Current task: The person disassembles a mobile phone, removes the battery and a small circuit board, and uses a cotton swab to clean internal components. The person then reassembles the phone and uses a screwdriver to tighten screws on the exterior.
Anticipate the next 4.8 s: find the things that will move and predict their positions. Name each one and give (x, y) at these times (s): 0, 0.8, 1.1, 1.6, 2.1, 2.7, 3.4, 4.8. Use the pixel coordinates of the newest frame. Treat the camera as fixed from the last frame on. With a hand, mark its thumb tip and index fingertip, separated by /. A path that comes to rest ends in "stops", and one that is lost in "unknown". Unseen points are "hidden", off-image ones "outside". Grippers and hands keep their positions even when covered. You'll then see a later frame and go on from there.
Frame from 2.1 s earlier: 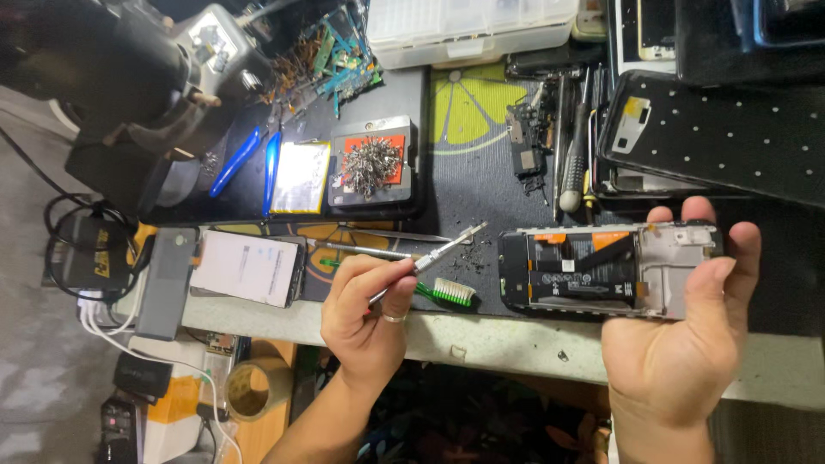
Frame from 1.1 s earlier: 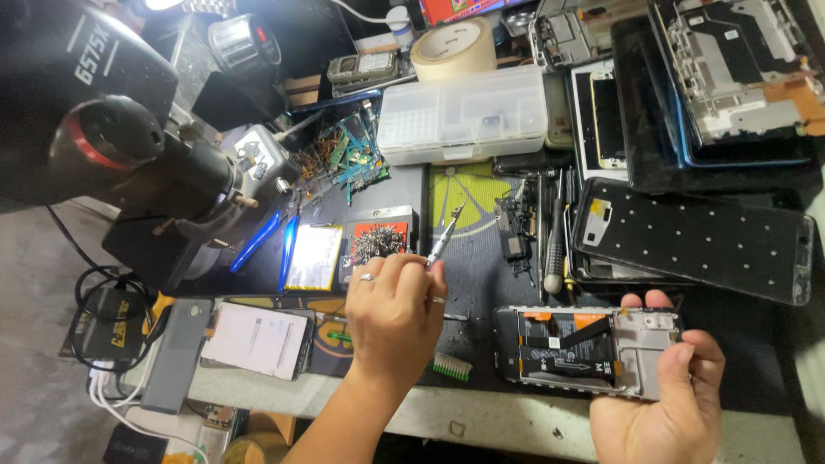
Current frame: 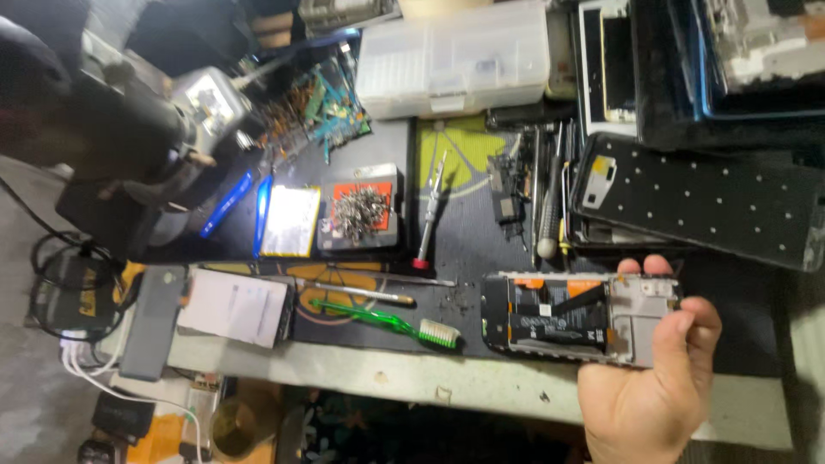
flat metal pry tool: (402, 277) (402, 277) (402, 277) (402, 277) (402, 277) (402, 277) (394, 281) (428, 438)
small black phone speaker cover: (494, 312) (493, 313) (487, 312) (489, 328) (489, 303) (489, 310) (487, 314) (488, 320)
left hand: (431, 352)/(424, 338) (431, 389)/(430, 362) (443, 435)/(446, 416) (442, 377)/(435, 349) (431, 389)/(426, 360) (377, 435)/(389, 416) (367, 292)/(366, 292) (470, 383)/(465, 378)
right hand: (681, 319)/(686, 314) (682, 312)/(685, 307) (668, 314)/(674, 306) (666, 330)/(669, 327) (667, 311)/(679, 308) (664, 303)/(674, 301) (665, 314)/(672, 306) (668, 315)/(672, 301)

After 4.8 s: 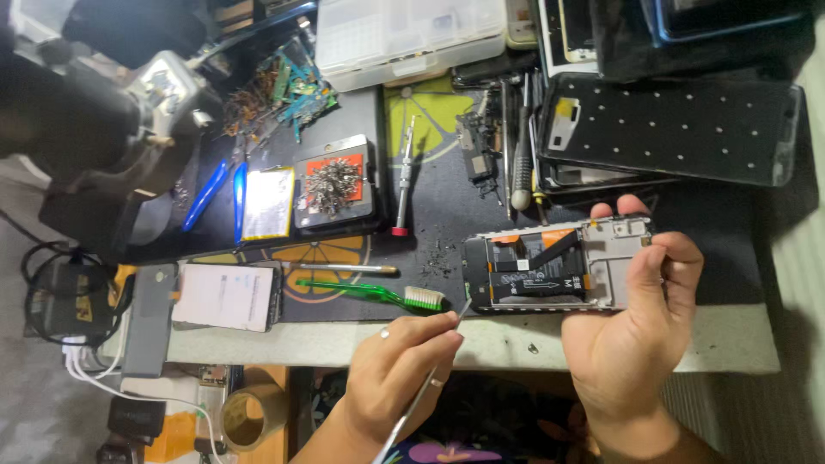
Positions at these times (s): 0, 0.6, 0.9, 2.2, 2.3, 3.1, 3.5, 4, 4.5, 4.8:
flat metal pry tool: (420, 391) (439, 391) (432, 384) (441, 385) (442, 389) (279, 408) (296, 381) (330, 308) (335, 346) (339, 373)
small black phone speaker cover: (476, 273) (478, 272) (479, 273) (360, 266) (350, 266) (283, 307) (286, 306) (346, 239) (439, 165) (494, 121)
left hand: (459, 335)/(453, 329) (474, 343)/(467, 340) (471, 338)/(462, 340) (456, 329)/(457, 333) (453, 327)/(455, 328) (266, 346)/(257, 317) (292, 330)/(269, 325) (338, 269)/(332, 270) (454, 136)/(441, 159) (380, 326)/(396, 296)
right hand: (655, 251)/(658, 236) (658, 249)/(656, 244) (656, 250)/(655, 245) (629, 252)/(651, 266) (632, 252)/(652, 263) (630, 255)/(649, 258) (630, 257)/(655, 253) (641, 256)/(656, 256) (628, 259)/(653, 257) (612, 256)/(650, 249)

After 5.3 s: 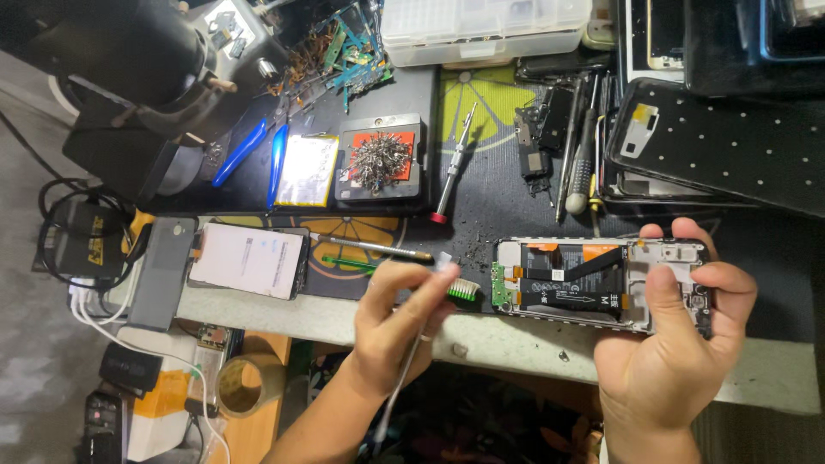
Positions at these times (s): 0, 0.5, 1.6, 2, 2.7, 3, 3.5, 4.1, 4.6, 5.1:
flat metal pry tool: (412, 351) (480, 374) (492, 366) (492, 367) (464, 370) (443, 367) (441, 351) (470, 378) (472, 384) (471, 401)
left hand: (452, 298)/(453, 269) (505, 326)/(504, 316) (510, 330)/(505, 325) (513, 321)/(498, 336) (496, 321)/(489, 313) (496, 334)/(472, 324) (490, 327)/(470, 312) (490, 352)/(491, 344) (490, 371)/(488, 358) (504, 364)/(498, 360)
right hand: (661, 270)/(704, 273) (660, 271)/(706, 271) (664, 269)/(699, 277) (661, 270)/(696, 276) (653, 273)/(691, 275) (654, 267)/(696, 272) (651, 268)/(693, 274) (679, 266)/(718, 262) (681, 255)/(720, 242) (686, 258)/(729, 243)

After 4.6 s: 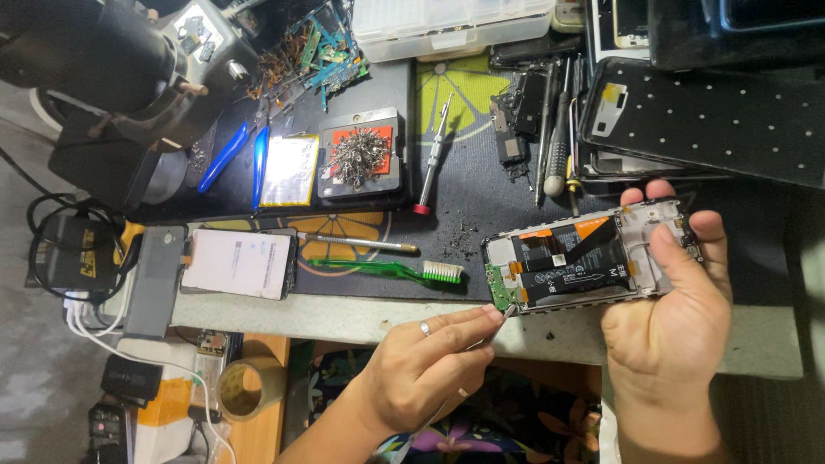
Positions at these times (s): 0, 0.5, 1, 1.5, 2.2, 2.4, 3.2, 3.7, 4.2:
opened smartphone with exposed battery: (589, 260) (592, 260) (595, 261) (600, 265) (613, 263) (608, 265) (590, 266) (575, 256) (572, 248)
flat metal pry tool: (464, 374) (463, 390) (473, 382) (474, 373) (545, 356) (518, 352) (473, 332) (438, 344) (437, 353)
left hand: (482, 359)/(478, 346) (494, 351)/(488, 348) (501, 345)/(472, 366) (495, 341)/(484, 346) (565, 301)/(572, 264) (546, 293)/(557, 262) (507, 266)/(512, 253) (489, 288)/(488, 267) (463, 321)/(464, 313)
right hand: (663, 232)/(700, 217) (668, 235)/(709, 217) (669, 237)/(708, 218) (692, 252)/(709, 236) (782, 274)/(710, 237) (768, 268)/(711, 236) (687, 245)/(737, 232) (521, 287)/(527, 265) (523, 280)/(531, 261)

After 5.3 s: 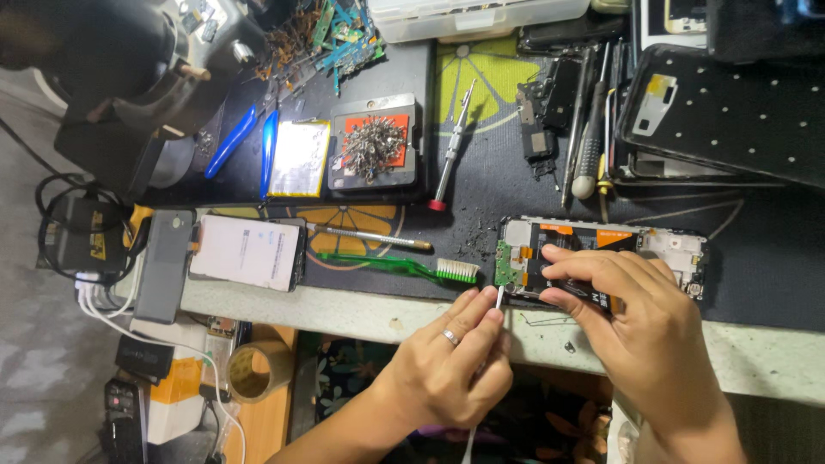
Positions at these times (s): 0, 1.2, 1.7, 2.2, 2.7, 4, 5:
flat metal pry tool: (485, 378) (506, 379) (484, 375) (471, 378) (477, 361) (488, 383) (458, 348)
left hand: (504, 347)/(491, 350) (505, 364)/(508, 335) (488, 353)/(489, 339) (486, 362)/(486, 350) (493, 365)/(494, 346) (504, 376)/(498, 353) (471, 356)/(468, 343)

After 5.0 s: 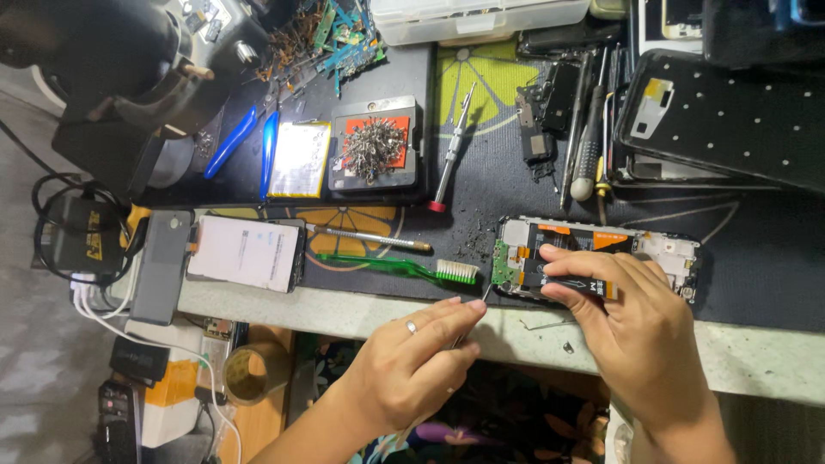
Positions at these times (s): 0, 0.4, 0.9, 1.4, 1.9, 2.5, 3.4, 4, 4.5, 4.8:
opened smartphone with exposed battery: (596, 263) (595, 262) (597, 261) (597, 260) (591, 263) (577, 281) (582, 281) (578, 281) (563, 279) (568, 275)
flat metal pry tool: (456, 345) (460, 339) (463, 367) (471, 364) (482, 372) (487, 376) (458, 395) (418, 261) (420, 260) (420, 274)
green toothbrush: (398, 266) (398, 266) (398, 266) (398, 266) (398, 266) (398, 266) (398, 266) (392, 245) stops
left hand: (469, 353)/(466, 340) (466, 352)/(470, 335) (484, 359)/(485, 339) (486, 358)/(492, 333) (471, 397)/(497, 350) (488, 385)/(498, 376) (457, 406)/(465, 402) (410, 270)/(411, 253) (405, 275)/(408, 254) (419, 284)/(413, 268)
right hand: (547, 289)/(556, 268) (545, 290)/(555, 267) (537, 296)/(555, 271) (546, 289)/(557, 271) (551, 290)/(556, 277) (520, 309)/(503, 275) (514, 297)/(511, 273) (539, 289)/(538, 269) (537, 329)/(554, 254) (523, 324)/(529, 244)

